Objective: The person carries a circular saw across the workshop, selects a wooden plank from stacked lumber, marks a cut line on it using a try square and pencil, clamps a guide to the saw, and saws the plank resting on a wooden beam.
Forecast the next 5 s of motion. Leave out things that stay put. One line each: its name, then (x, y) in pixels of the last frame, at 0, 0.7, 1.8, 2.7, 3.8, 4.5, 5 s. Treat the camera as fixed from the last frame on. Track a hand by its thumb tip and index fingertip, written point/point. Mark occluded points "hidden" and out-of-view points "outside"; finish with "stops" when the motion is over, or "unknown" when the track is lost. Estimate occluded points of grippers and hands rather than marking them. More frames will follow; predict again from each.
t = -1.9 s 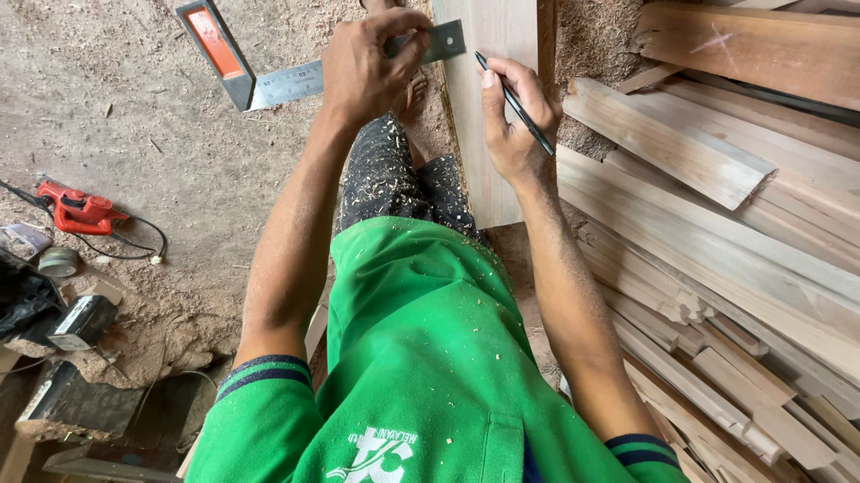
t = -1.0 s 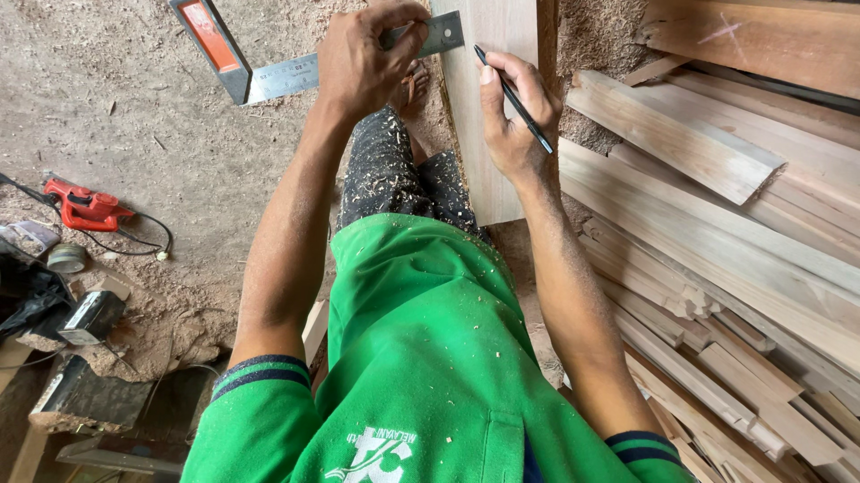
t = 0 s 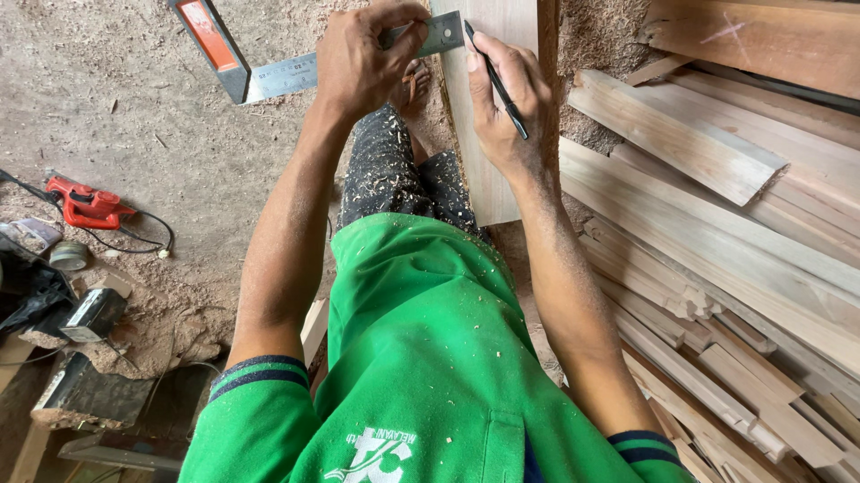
steel try square with orange handle: (284, 76) (281, 76) (308, 229) (306, 194) (276, 83) stops
black pencil: (497, 82) (491, 84) (489, 152) (487, 157) (485, 162) stops
left hand: (422, 29)/(424, 16) (421, 25)/(422, 11) (391, 162)/(394, 155) (417, 115)/(409, 94) (427, 4)/outside (422, 4)/outside (421, 4)/outside
right hand: (473, 62)/(480, 38) (469, 57)/(472, 33) (473, 157)/(501, 99) (465, 172)/(492, 111) (460, 149)/(489, 109) stops

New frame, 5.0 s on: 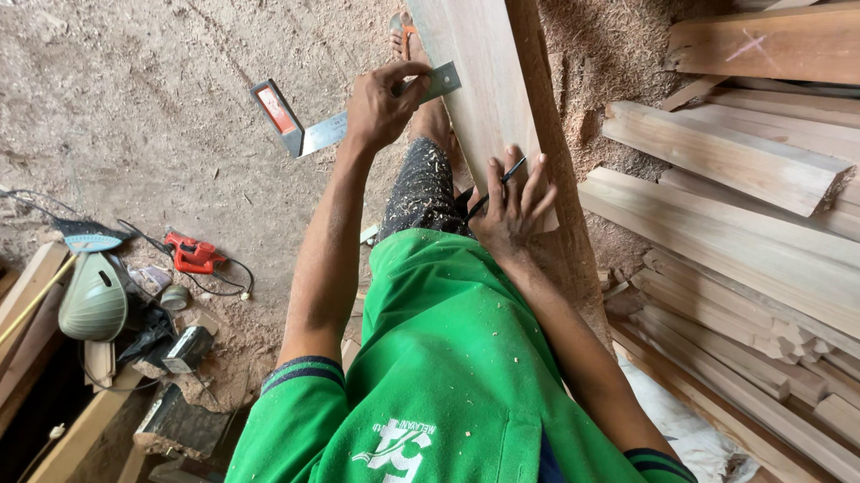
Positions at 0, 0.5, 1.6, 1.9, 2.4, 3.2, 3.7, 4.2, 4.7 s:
steel try square with orange handle: (325, 133) (323, 132) (331, 147) (354, 227) (361, 264) (366, 258) (369, 272) (390, 289) (405, 287)
black pencil: (496, 186) (495, 187) (498, 186) (502, 179) (549, 213) (539, 195) (528, 206) (558, 280) (547, 279)
long pale wooden plank: (481, 78) (481, 78) (481, 78) (479, 81) (505, 73) (509, 69) (508, 122) (530, 278) (530, 278)
left hand: (433, 67)/(437, 58) (434, 68)/(437, 57) (441, 87)/(446, 79) (423, 145)/(429, 156) (390, 181)/(386, 187) (414, 197)/(407, 200) (429, 214)/(423, 216) (485, 270)/(491, 254) (501, 266)/(497, 251)
right hand: (474, 178)/(492, 142) (473, 177)/(490, 140) (472, 176)/(504, 134) (494, 194)/(497, 132) (511, 217)/(567, 177) (494, 192)/(555, 151) (488, 204)/(552, 153) (543, 251)/(535, 248) (534, 250)/(526, 246)

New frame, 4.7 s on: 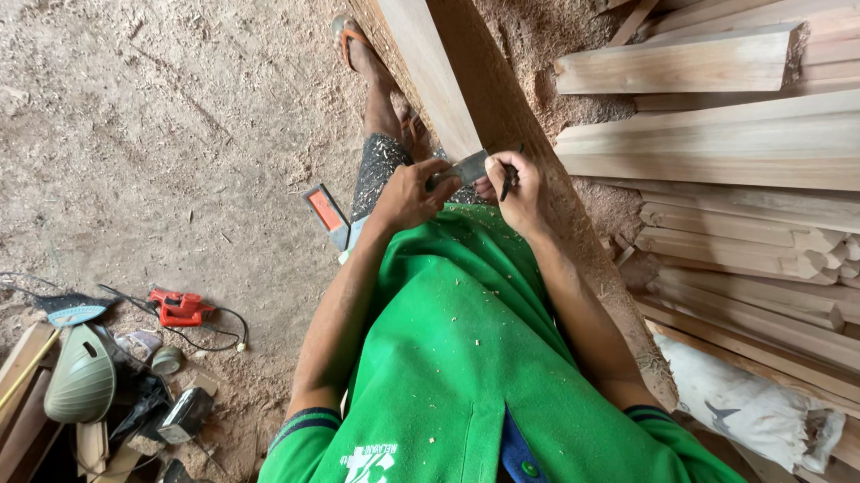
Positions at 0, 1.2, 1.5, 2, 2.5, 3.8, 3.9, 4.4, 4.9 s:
black pencil: (507, 181) (508, 171) (509, 168) (513, 167) (548, 146) (523, 109) (525, 115) (516, 114) (514, 116)
right hand: (483, 149)/(476, 153) (480, 160)/(479, 147) (482, 161)/(480, 149) (484, 156)/(482, 138) (531, 124)/(521, 120) (483, 139)/(485, 149) (478, 142)/(487, 149) (472, 144)/(478, 149) (469, 143)/(472, 149)

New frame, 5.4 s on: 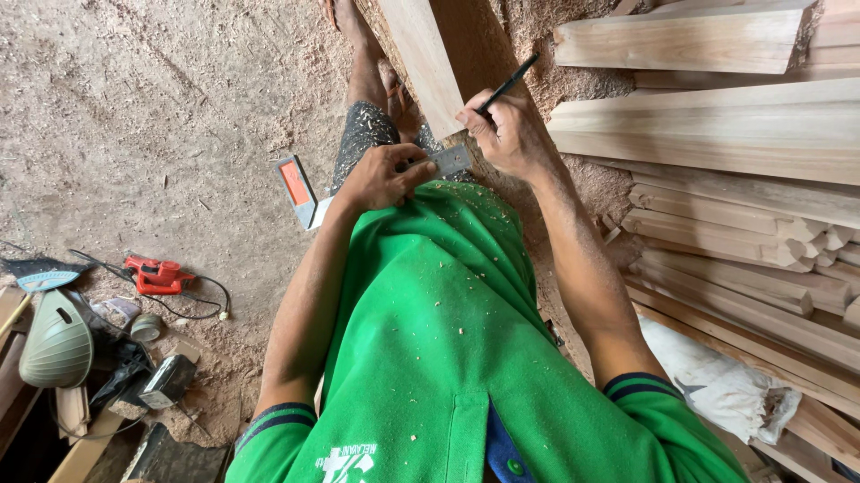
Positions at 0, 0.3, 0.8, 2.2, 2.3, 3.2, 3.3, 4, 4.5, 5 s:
steel try square with orange handle: (322, 211) (319, 206) (320, 206) (335, 214) (336, 214) (334, 215) (335, 214) (329, 206) (344, 198) (437, 281)
black pencil: (507, 85) (507, 88) (507, 92) (473, 170) (471, 171) (474, 167) (473, 167) (471, 162) (486, 220) (481, 339)
left hand: (445, 161)/(437, 164) (447, 163)/(438, 163) (447, 163)/(440, 165) (441, 160)/(436, 156) (442, 161)/(435, 154) (442, 160)/(436, 159) (442, 160)/(436, 158) (442, 154)/(434, 154) (460, 196)/(456, 177) (424, 269)/(430, 259)
right hand: (458, 111)/(461, 116) (459, 113)/(466, 116) (457, 113)/(462, 119) (464, 147)/(460, 137) (464, 146)/(461, 137) (468, 155)/(466, 136) (467, 154)/(466, 134) (468, 149)/(469, 128) (475, 195)/(479, 190) (488, 316)/(474, 326)

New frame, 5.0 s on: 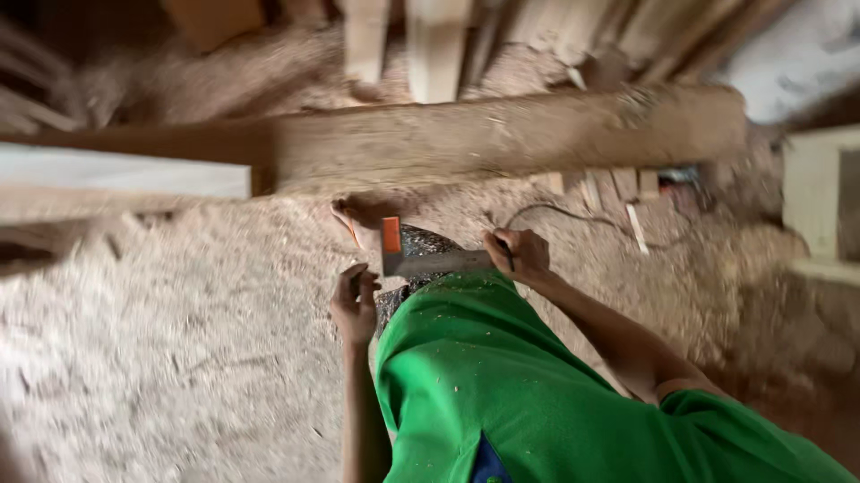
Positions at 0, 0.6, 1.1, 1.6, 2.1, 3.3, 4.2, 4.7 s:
steel try square with orange handle: (422, 263) (624, 185) (601, 142) (656, 147) (685, 140) stops
black pencil: (508, 252) (688, 239) (674, 192) (766, 136) (678, 128) (595, 129) (629, 104) (628, 109)
left hand: (368, 264)/(367, 255) (379, 361)/(382, 358) (486, 272)/(478, 269) (495, 330)/(495, 328) (518, 312)/(512, 309) (601, 131)/(576, 136) (619, 137)/(592, 139) (589, 170)/(567, 171)
right hand: (481, 232)/(494, 253) (684, 203)/(679, 228) (650, 165)/(650, 178) (721, 119)/(751, 130) (647, 136)/(654, 164) (706, 318)/(700, 327) (754, 264)/(745, 264) (680, 202)/(674, 202)

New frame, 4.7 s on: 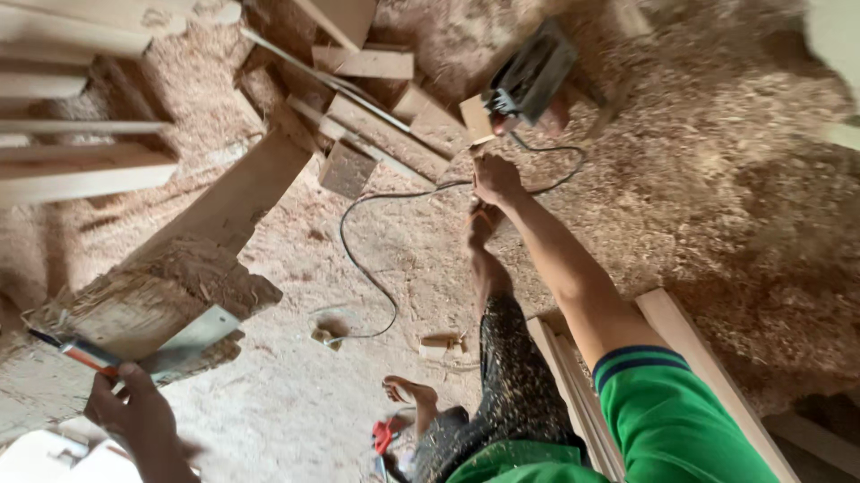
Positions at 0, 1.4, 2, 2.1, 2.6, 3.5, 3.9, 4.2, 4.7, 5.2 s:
red and silver circular saw: (531, 83) (647, 204) (504, 383) (410, 434) outside outside outside outside outside outside
wood and metal saw guide: hidden hidden (407, 399) (343, 463) outside outside outside outside outside outside
left hand: (131, 364)/(116, 369) (156, 285)/(111, 307) (383, 404)/(386, 397) (353, 419)/(356, 404) outside outside outside outside outside outside
right hand: (471, 167)/(474, 160) (614, 260)/(596, 221) (493, 442)/(505, 426) outside/(396, 471) outside outside outside outside outside outside

